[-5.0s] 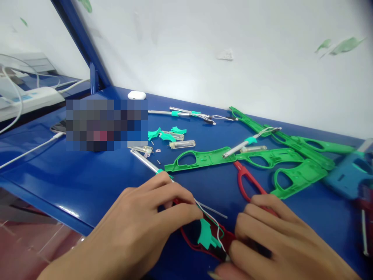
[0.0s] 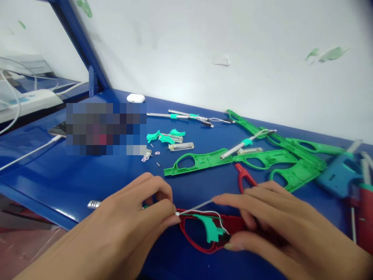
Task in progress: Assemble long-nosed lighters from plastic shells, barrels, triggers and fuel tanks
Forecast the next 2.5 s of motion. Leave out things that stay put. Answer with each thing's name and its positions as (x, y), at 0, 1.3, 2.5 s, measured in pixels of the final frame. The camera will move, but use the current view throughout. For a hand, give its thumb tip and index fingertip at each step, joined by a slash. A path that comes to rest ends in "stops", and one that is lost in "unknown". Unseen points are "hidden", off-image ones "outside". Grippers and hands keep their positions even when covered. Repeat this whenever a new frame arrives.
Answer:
red plastic lighter shell half: (238, 228) (236, 229) (239, 244)
right hand: (228, 236)/(209, 206) (231, 237)/(213, 194) (227, 217)/(213, 226)

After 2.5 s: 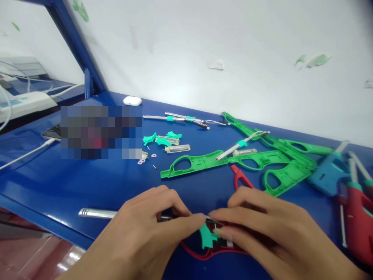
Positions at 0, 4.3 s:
metal barrel with teal collar and wires: (112, 215) (139, 220)
left hand: (164, 220)/(210, 226) (139, 164)/(156, 168)
right hand: (222, 217)/(209, 227) (266, 219)/(223, 216)

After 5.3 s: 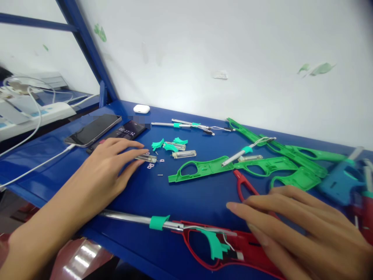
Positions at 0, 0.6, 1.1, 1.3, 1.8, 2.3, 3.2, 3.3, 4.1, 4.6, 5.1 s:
clear plastic fuel tank: (146, 158) (132, 152) (86, 144) (96, 150) (113, 157) (123, 159) (127, 156) (126, 155) hidden hidden hidden
tiny metal valve lever: hidden hidden hidden hidden hidden hidden hidden hidden hidden (177, 169) (201, 175)
left hand: (145, 159)/(150, 156) (133, 152)/(141, 149) (77, 134)/(111, 126) (86, 143)/(117, 130) (117, 151)/(133, 136) (127, 149)/(143, 142) (136, 148)/(143, 151) (134, 145)/(142, 150) (137, 145)/(137, 160) (147, 151)/(142, 174) (160, 158)/(154, 181)
right hand: (264, 224)/(230, 211) (224, 181)/(209, 178) (154, 171)/(153, 163) (154, 172)/(153, 163) (159, 170)/(155, 161) (159, 168)/(159, 160) (160, 165)/(166, 160) (162, 165)/(167, 160) (164, 171)/(166, 162) (172, 157)/(179, 180) (186, 170)/(203, 180)

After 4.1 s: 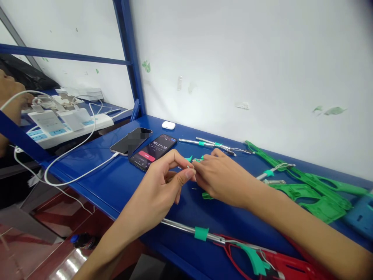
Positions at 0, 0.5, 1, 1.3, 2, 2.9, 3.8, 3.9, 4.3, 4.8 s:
clear plastic fuel tank: hidden hidden hidden hidden (211, 182) (218, 187) (220, 197) (221, 197) (219, 199) (218, 200)
tiny metal valve lever: hidden (224, 185) (245, 192) hidden hidden (235, 191) (232, 196) stops
left hand: (206, 164)/(191, 174) (207, 168)/(196, 186) (213, 174)/(202, 192) (214, 171)/(206, 190) (223, 174)/(217, 186) (234, 178)/(227, 186) (237, 186)/(226, 189) (237, 186)/(227, 191) (234, 187)/(233, 195) (235, 186)/(233, 193)
right hand: (193, 184)/(195, 176) (220, 174)/(224, 194) (231, 186)/(246, 197) (226, 186)/(245, 194) (227, 193)/(230, 183) (229, 188)/(242, 195) (224, 218)/(220, 203) (225, 219)/(222, 205) (266, 204)/(245, 215) (261, 203)/(246, 214)

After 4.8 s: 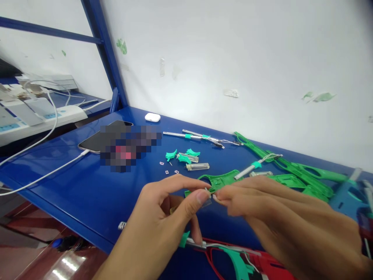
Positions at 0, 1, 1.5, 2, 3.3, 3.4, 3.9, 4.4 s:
clear plastic fuel tank: (198, 201) (196, 209) (199, 210) (199, 210) (193, 208) stops
tiny metal valve lever: (214, 198) (217, 204) (218, 205) (218, 207) (215, 201) (215, 201) (216, 201) (218, 199)
left hand: (216, 186)/(216, 192) (214, 193)/(207, 247) (214, 195)/(206, 255) (212, 194)/(201, 258) (210, 187)/(218, 204) (210, 187)/(218, 207) (213, 191)/(217, 196) (214, 190)/(218, 191)
right hand: (245, 203)/(226, 221) (255, 225)/(244, 249) (255, 211)/(229, 235) (245, 210)/(247, 247) (248, 213)/(214, 209) (247, 212)/(214, 210) (244, 204)/(221, 207) (249, 201)/(223, 207)

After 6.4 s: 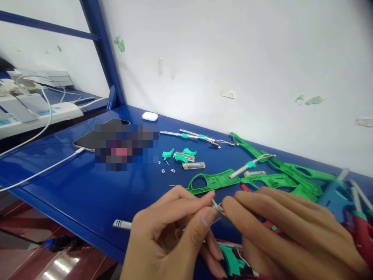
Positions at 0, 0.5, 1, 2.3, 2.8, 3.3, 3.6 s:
clear plastic fuel tank: (201, 219) (198, 216) (195, 214) hidden hidden (193, 211) (188, 191)
tiny metal valve lever: hidden hidden (215, 200) (216, 200) (215, 201) (214, 198) (201, 183)

